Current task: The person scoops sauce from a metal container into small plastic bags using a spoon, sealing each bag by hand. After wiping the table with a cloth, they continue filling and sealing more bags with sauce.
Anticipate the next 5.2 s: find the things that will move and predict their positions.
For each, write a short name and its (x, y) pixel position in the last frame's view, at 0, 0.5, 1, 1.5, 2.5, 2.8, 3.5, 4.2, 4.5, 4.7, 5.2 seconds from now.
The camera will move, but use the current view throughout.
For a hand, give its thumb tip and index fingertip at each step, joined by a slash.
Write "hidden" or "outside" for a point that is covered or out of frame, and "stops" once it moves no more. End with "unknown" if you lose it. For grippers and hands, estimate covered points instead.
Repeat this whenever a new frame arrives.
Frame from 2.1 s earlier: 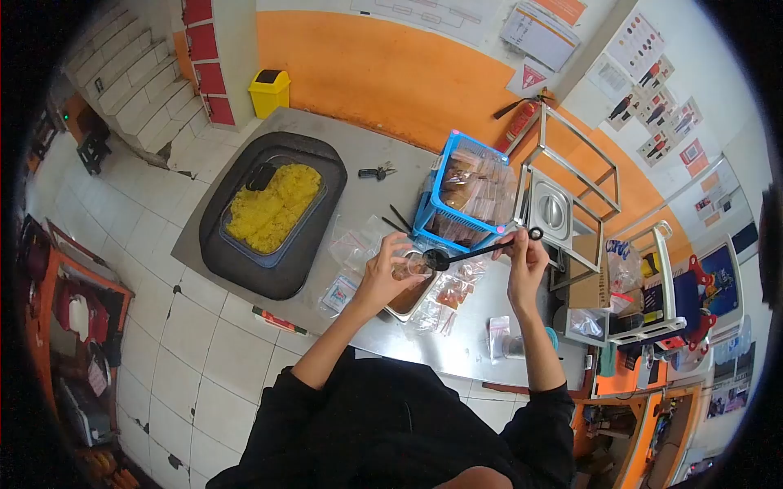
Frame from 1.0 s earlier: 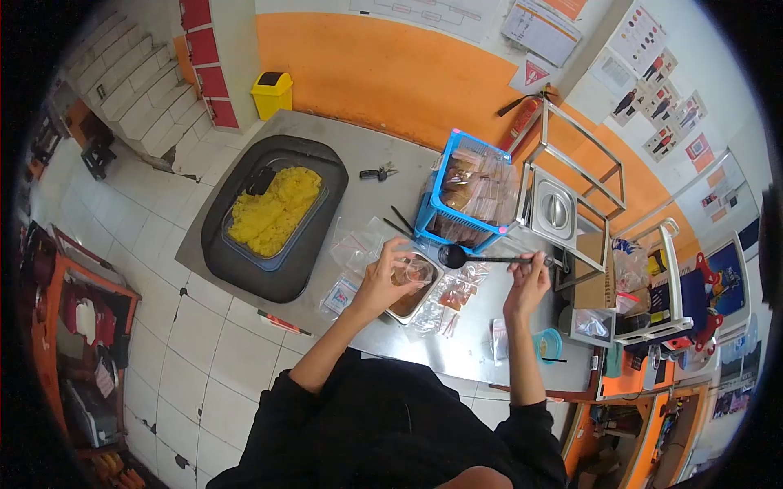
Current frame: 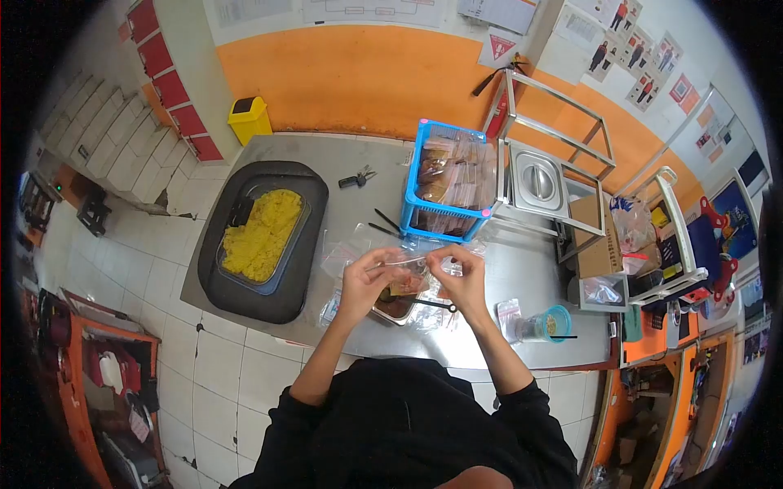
small clear zip bag: (405, 271) (414, 269) (413, 269) (413, 272) (460, 288) (456, 294) (455, 286) stops
green cloth: (633, 324) (633, 324) (633, 324) (633, 324) (633, 324) (633, 324) (635, 321) (576, 337) (573, 334) (571, 333) (572, 340)
left hand: (401, 268)/(392, 244) (398, 258)/(404, 255) (399, 257)/(404, 249) (404, 261)/(406, 252) (463, 271)/(459, 224) (481, 282)/(476, 235) (621, 329)/(634, 303) (557, 347)/(567, 336) (556, 353)/(563, 346) (552, 363)/(564, 348) (470, 376)/(473, 377)
right hand: (428, 261)/(429, 256) (433, 263)/(432, 258) (426, 260)/(426, 256) (423, 263)/(424, 258) (485, 283)/(488, 280) (472, 281)/(482, 266) (628, 330)/(629, 332) (591, 363)/(593, 357) (568, 350)/(576, 343) (565, 349)/(574, 339) (500, 320)/(504, 309)

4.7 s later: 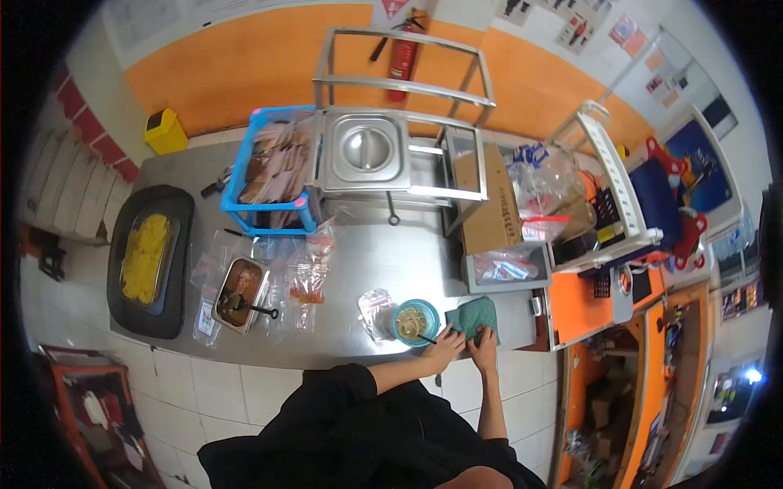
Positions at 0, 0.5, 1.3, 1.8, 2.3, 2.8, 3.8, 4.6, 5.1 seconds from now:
small black ladle: (252, 307) (252, 307) (252, 307) (252, 307) (252, 307) (252, 307) (252, 307) (236, 294) (244, 306)
small clear zip bag: hidden hidden (277, 332) (228, 323) (208, 322) (202, 321) (200, 335) (202, 339) (210, 339)
left hand: (448, 357)/(462, 338) (312, 386)/(327, 384) (259, 345)/(270, 329) (219, 317)/(222, 309) (208, 325)/(208, 319) (206, 327)/(207, 319) (186, 335)/(183, 328) (207, 344)/(201, 314) (213, 349)/(207, 318)
right hand: (469, 336)/(480, 324) (327, 326)/(325, 315) (307, 329)/(299, 318) (258, 325)/(264, 314) (212, 333)/(216, 329) (204, 337)/(207, 330) (214, 327)/(228, 331) (246, 319)/(232, 308) (253, 297)/(249, 297)

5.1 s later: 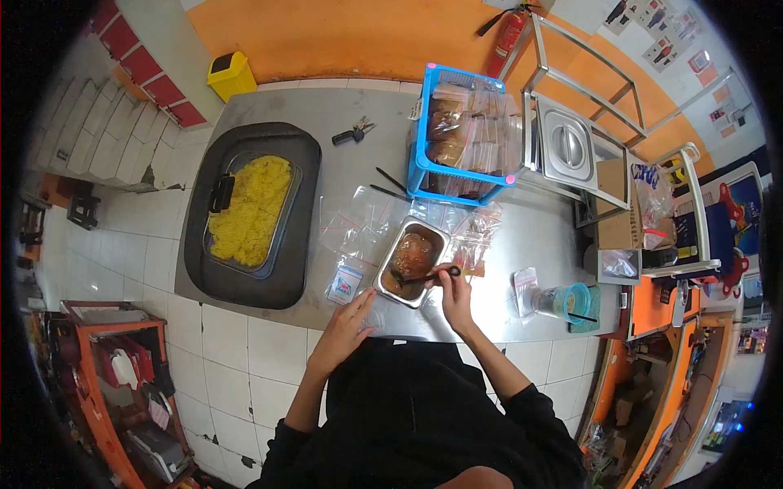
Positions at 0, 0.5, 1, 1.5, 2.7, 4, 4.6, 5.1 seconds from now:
small black ladle: (425, 278) (422, 285) (432, 276) (439, 278) (445, 292) (438, 279) (445, 286) (447, 286)
small clear zip bag: (372, 315) (373, 316) (373, 315) (369, 313) (353, 324) (351, 324) (344, 325) (345, 321)
left hand: (372, 326)/(373, 290) (373, 326)/(375, 289) (375, 325)/(374, 288) (373, 323)/(371, 291) (358, 320)/(352, 312) (353, 323)/(348, 316) (351, 323)/(350, 316) (355, 319)/(350, 312)
right hand: (442, 269)/(433, 269) (438, 278)/(429, 280) (466, 261)/(456, 258) (474, 267)/(463, 266) (475, 282)/(465, 280) (464, 272)/(456, 271) (475, 278)/(465, 278) (476, 278)/(466, 276)

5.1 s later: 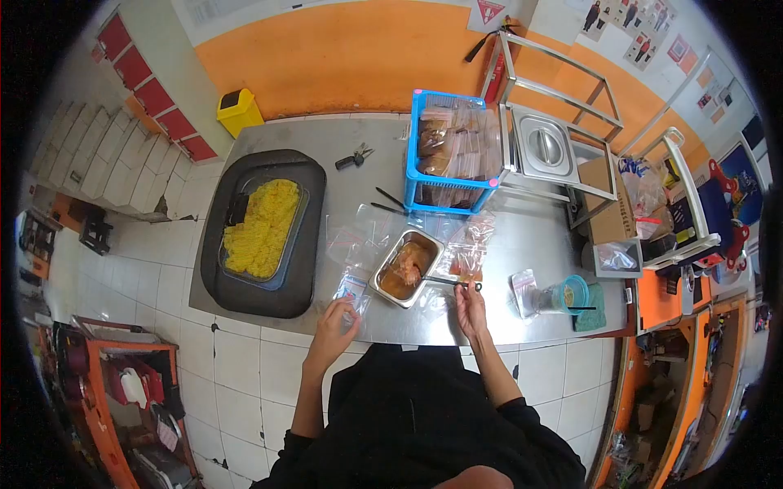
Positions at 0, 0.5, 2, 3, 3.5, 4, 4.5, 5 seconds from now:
small black ladle: (440, 281) (452, 252) (436, 284) (447, 217) (399, 213) (352, 237) (342, 252) (370, 241)
small clear zip bag: (349, 320) (370, 268) (347, 270) (390, 249) (400, 250) stops
left hand: (358, 318)/(353, 312) (382, 268)/(363, 239) (358, 270)/(333, 243) (396, 261)/(379, 218) (407, 262)/(388, 216) (409, 255)/(382, 212) stops
right hand: (473, 280)/(464, 280) (489, 244)/(481, 248) (471, 270)/(458, 272) (481, 178)/(472, 187) (406, 173)/(414, 176) (365, 236)/(370, 230) (373, 254)/(361, 240) (384, 215)/(389, 205)

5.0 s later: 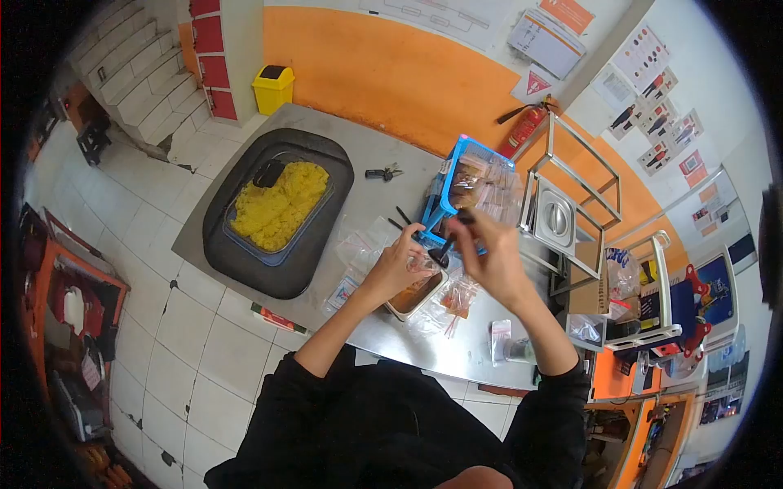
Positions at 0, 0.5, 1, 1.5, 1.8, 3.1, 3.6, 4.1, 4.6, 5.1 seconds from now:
small black ladle: (450, 240) (437, 265) stops
small clear zip bag: (418, 265) (408, 270) (438, 275) (448, 275) (457, 271) (461, 297) (467, 297) stops
small clear zip bag: hidden hidden hidden hidden hidden hidden hidden (446, 313) (451, 302) (432, 293)
left hand: (430, 271)/(421, 226) (417, 270)/(401, 230) (427, 264)/(419, 236) (427, 254)/(430, 256) (440, 257)/(442, 256) (440, 267)/(438, 243) (431, 277)/(433, 257) (431, 288)/(432, 271) (441, 296)/(442, 285) (428, 295)/(428, 289)
right hand: (455, 225)/(459, 219) (444, 271)/(452, 260) (451, 262)/(448, 260) (454, 268)/(453, 267) (458, 267)/(457, 264) (444, 300)/(448, 288) (438, 301)/(445, 293) (463, 307)/(456, 307) (476, 294)/(468, 298) (429, 307)/(440, 291)

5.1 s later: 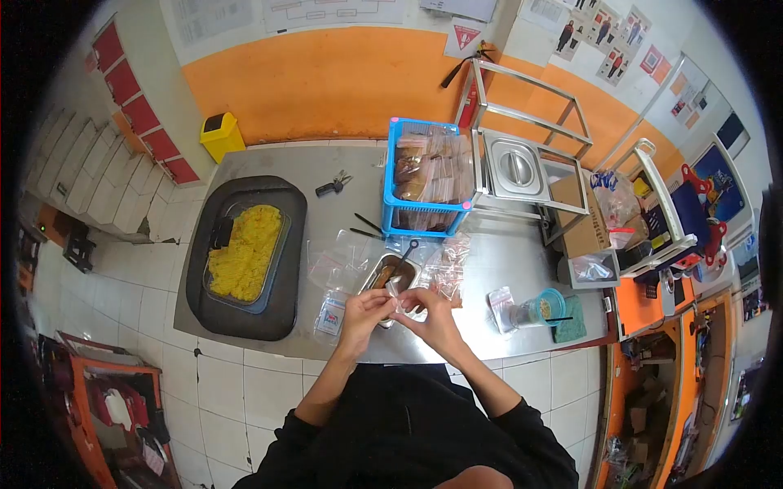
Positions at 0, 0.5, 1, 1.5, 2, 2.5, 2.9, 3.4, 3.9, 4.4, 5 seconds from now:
small black ladle: (400, 263) (400, 263) (400, 263) (400, 263) (389, 287) (377, 297) (377, 298) (402, 287) (395, 303) (398, 304) (383, 301)
small clear zip bag: (396, 297) (396, 312) (381, 296) (363, 313) (317, 329) (317, 331) (321, 333) (324, 330) (336, 329) (348, 330) (350, 331)
left hand: (393, 300)/(394, 293) (394, 311)/(392, 303) (371, 301)/(363, 298) (370, 324)/(364, 319) (327, 326)/(321, 322) (327, 327)/(322, 322) (332, 330)/(327, 325) (333, 328)/(329, 323) (342, 329)/(338, 316) (355, 333)/(348, 300) (353, 332)/(348, 299)
right hand: (395, 313)/(402, 293) (395, 314)/(399, 311) (397, 297)/(408, 296) (393, 277)/(399, 281) (396, 280)/(401, 272) (386, 313)/(387, 305) (391, 312)/(389, 304) (424, 275)/(427, 273) (401, 315)/(403, 310) (418, 296)/(417, 297) (392, 328)/(390, 320)

